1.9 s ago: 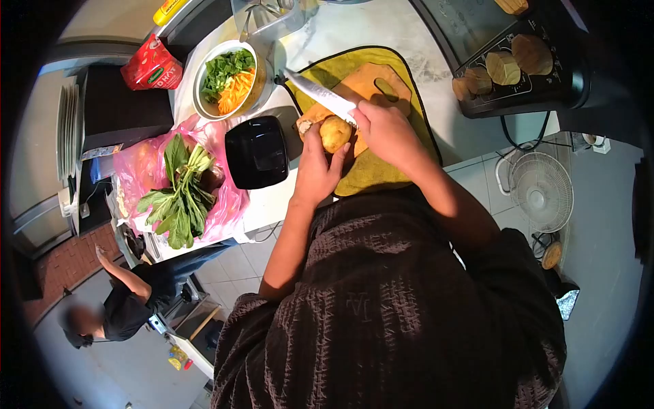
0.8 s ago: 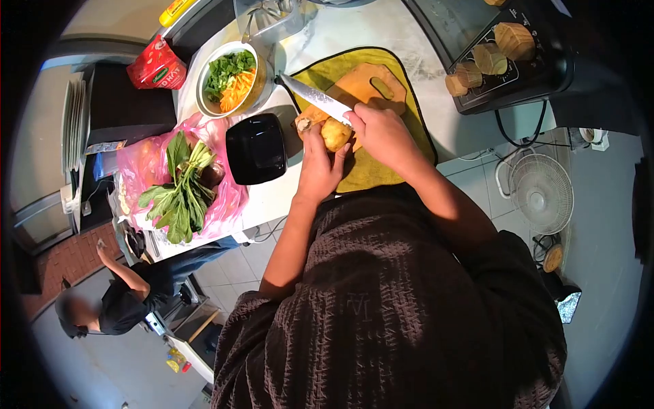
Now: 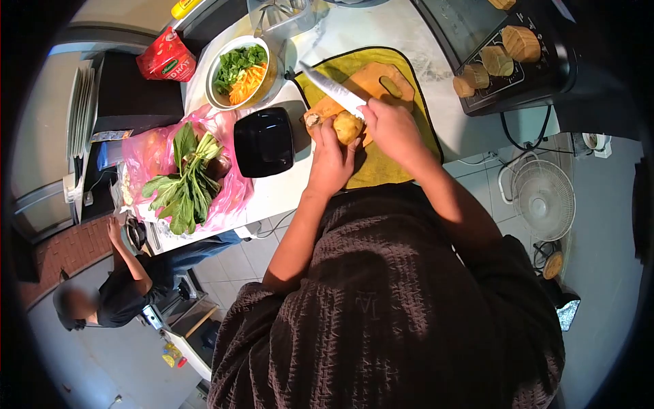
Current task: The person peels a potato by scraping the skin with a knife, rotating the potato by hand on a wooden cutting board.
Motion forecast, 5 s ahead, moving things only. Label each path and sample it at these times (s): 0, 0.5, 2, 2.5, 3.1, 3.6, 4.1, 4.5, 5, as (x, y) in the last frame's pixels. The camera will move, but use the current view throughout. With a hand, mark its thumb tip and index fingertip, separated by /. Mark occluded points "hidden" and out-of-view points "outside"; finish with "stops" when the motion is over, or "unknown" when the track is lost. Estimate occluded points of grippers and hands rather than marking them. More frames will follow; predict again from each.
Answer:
yellow potato: (347, 128) (349, 129) (347, 126) (343, 113) (343, 123) (345, 125) (347, 123) (339, 123) (346, 130)
steel kitchen knife: (343, 97) (360, 98) (359, 103) (367, 90) (356, 94) (351, 98) (347, 92) (364, 92) (354, 99)
left hand: (355, 142)/(332, 115) (350, 142)/(329, 118) (354, 138)/(329, 118) (357, 120)/(331, 100) (350, 134)/(331, 110) (356, 138)/(333, 114) (357, 136)/(336, 112) (348, 136)/(326, 111) (353, 142)/(327, 115)
right hand: (362, 107)/(374, 117) (376, 113)/(387, 122) (375, 116)/(386, 127) (383, 105)/(391, 117) (377, 111)/(387, 123) (368, 116)/(379, 124) (365, 108)/(376, 116) (380, 108)/(389, 119) (371, 117)/(379, 126)

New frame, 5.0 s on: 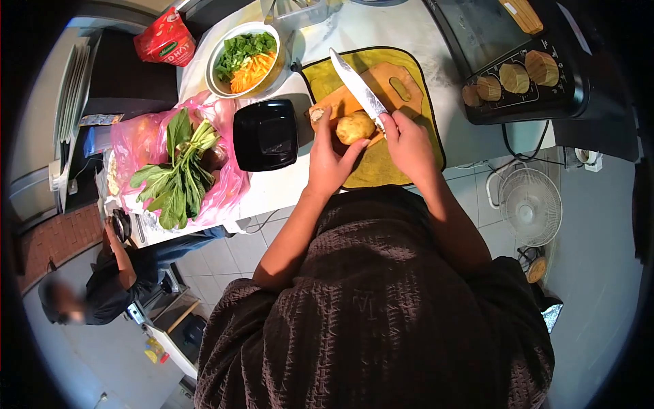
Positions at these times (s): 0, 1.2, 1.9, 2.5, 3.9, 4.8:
yellow potato: (355, 128) (360, 128) (369, 120) (356, 122) (359, 122) (361, 135)
steel kitchen knife: (366, 97) (369, 97) (385, 94) (370, 100) (365, 98) (369, 105)
left hand: (361, 141)/(336, 111) (363, 147)/(344, 117) (375, 139)/(364, 101) (366, 139)/(352, 105) (372, 134)/(349, 109) (371, 150)/(348, 129)
right hand: (382, 117)/(388, 127) (386, 117)/(393, 127) (398, 113)/(402, 125) (387, 120)/(396, 129) (381, 113)/(390, 124) (391, 122)/(400, 133)

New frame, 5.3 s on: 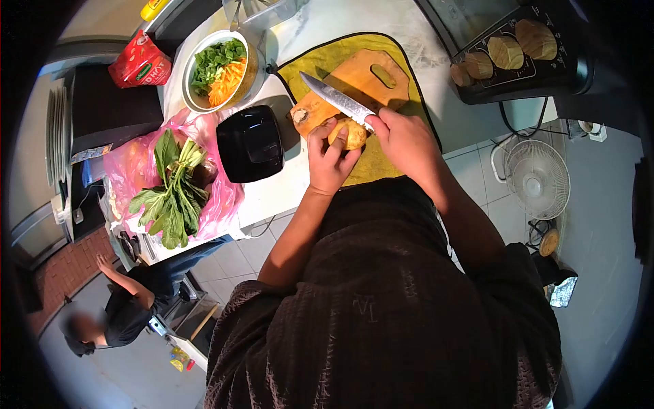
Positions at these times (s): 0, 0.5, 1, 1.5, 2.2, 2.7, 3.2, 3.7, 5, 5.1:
yellow potato: (348, 135) (347, 136) (339, 134) (333, 133) (330, 131) (331, 131) (331, 129) (338, 130) stops
steel kitchen knife: (348, 106) (344, 108) (351, 95) (324, 107) (317, 101) (314, 102) (318, 94) (322, 94) (327, 91) (320, 93)
left hand: (359, 147)/(345, 129) (359, 150)/(345, 132) (354, 142)/(329, 128) (340, 147)/(318, 122) (338, 143)/(316, 121) (339, 144)/(317, 121) (339, 141)/(316, 118) (345, 144)/(321, 119) (347, 143)/(329, 115) (348, 143)/(329, 115)
right hand: (371, 116)/(383, 126) (368, 117)/(379, 128) (373, 110)/(384, 121) (355, 120)/(367, 126) (345, 118)/(360, 123) (343, 115)/(359, 122) (345, 110)/(361, 117) (351, 108)/(366, 115) stops

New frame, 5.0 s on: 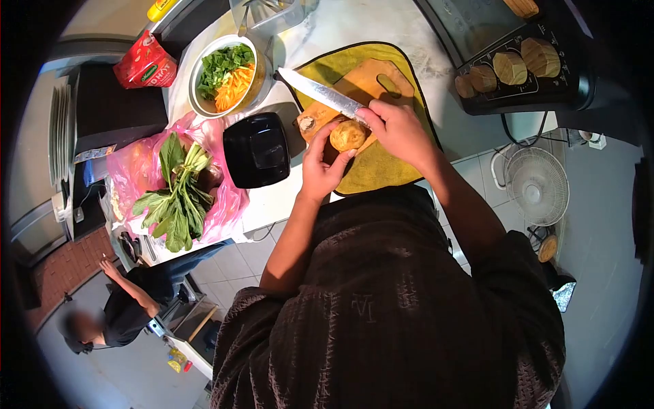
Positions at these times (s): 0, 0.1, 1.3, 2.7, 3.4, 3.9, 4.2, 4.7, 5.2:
yellow potato: (347, 135) (347, 136) (347, 136) (340, 126) (344, 134) (339, 125) stops
steel kitchen knife: (334, 100) (328, 102) (333, 107) (350, 93) (336, 104) (343, 95) (333, 93) (329, 92) (330, 88)
left hand: (353, 151)/(335, 123) (353, 152)/(335, 124) (357, 149)/(335, 120) (348, 141)/(327, 118) (355, 146)/(339, 131) (338, 139)/(323, 124) (341, 137)/(326, 124) (351, 137)/(333, 123) (349, 136)/(331, 125)
right hand: (359, 112)/(372, 118) (358, 115)/(371, 121) (359, 120)/(370, 129) (374, 108)/(385, 118) (363, 117)/(375, 126) (361, 107)/(373, 115) (353, 106)/(368, 115) stops

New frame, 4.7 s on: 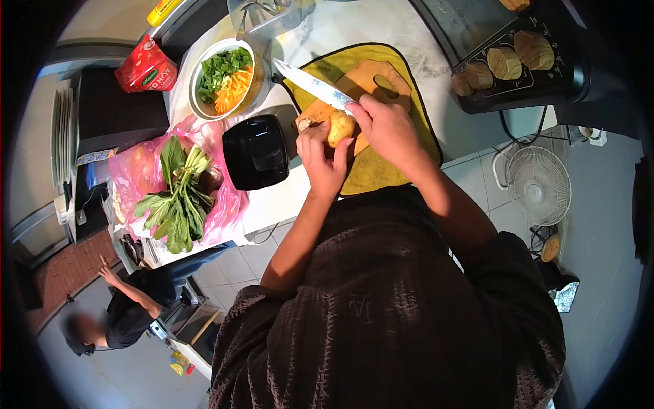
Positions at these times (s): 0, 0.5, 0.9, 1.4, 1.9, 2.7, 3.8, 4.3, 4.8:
steel kitchen knife: (326, 93) (327, 89) (335, 95) (330, 94) (321, 100) (342, 94) (330, 95) stops
left hand: (349, 138)/(330, 124) (347, 137)/(329, 126) (342, 137)/(324, 129) (342, 137)/(324, 130) (341, 138)/(323, 130) (328, 127)/(325, 122) (351, 133)/(318, 107) stops

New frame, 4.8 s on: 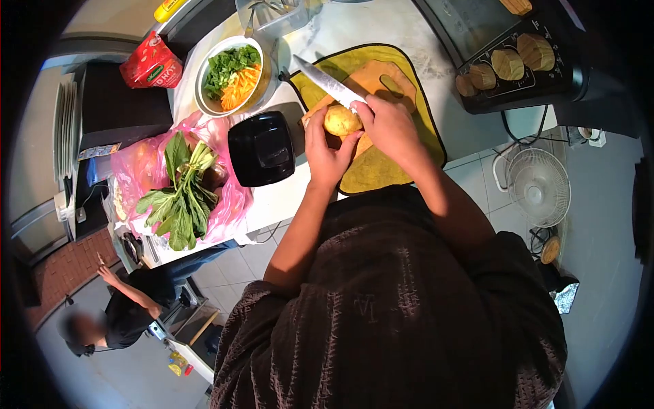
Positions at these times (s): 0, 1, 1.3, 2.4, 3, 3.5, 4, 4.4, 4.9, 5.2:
steel kitchen knife: (337, 91) (334, 93) (353, 84) (340, 93) (336, 98) (346, 87) (347, 82) (333, 89) (349, 73) (357, 77)
left hand: (361, 134)/(325, 109) (361, 138)/(326, 114) (358, 134)/(320, 110) (361, 130)/(335, 107) (361, 127)/(334, 113) (362, 125)/(336, 114) (362, 121)/(334, 109) (361, 122)/(331, 111) (364, 123)/(339, 104) (356, 124)/(333, 99)
right hand: (355, 104)/(369, 113) (355, 101)/(368, 111) (369, 97)/(380, 111) (361, 108)/(373, 117) (359, 112)/(369, 120) (364, 105)/(377, 114) (361, 99)/(374, 108) (356, 101)/(370, 111) (366, 92)/(378, 104) (374, 92)/(386, 107)

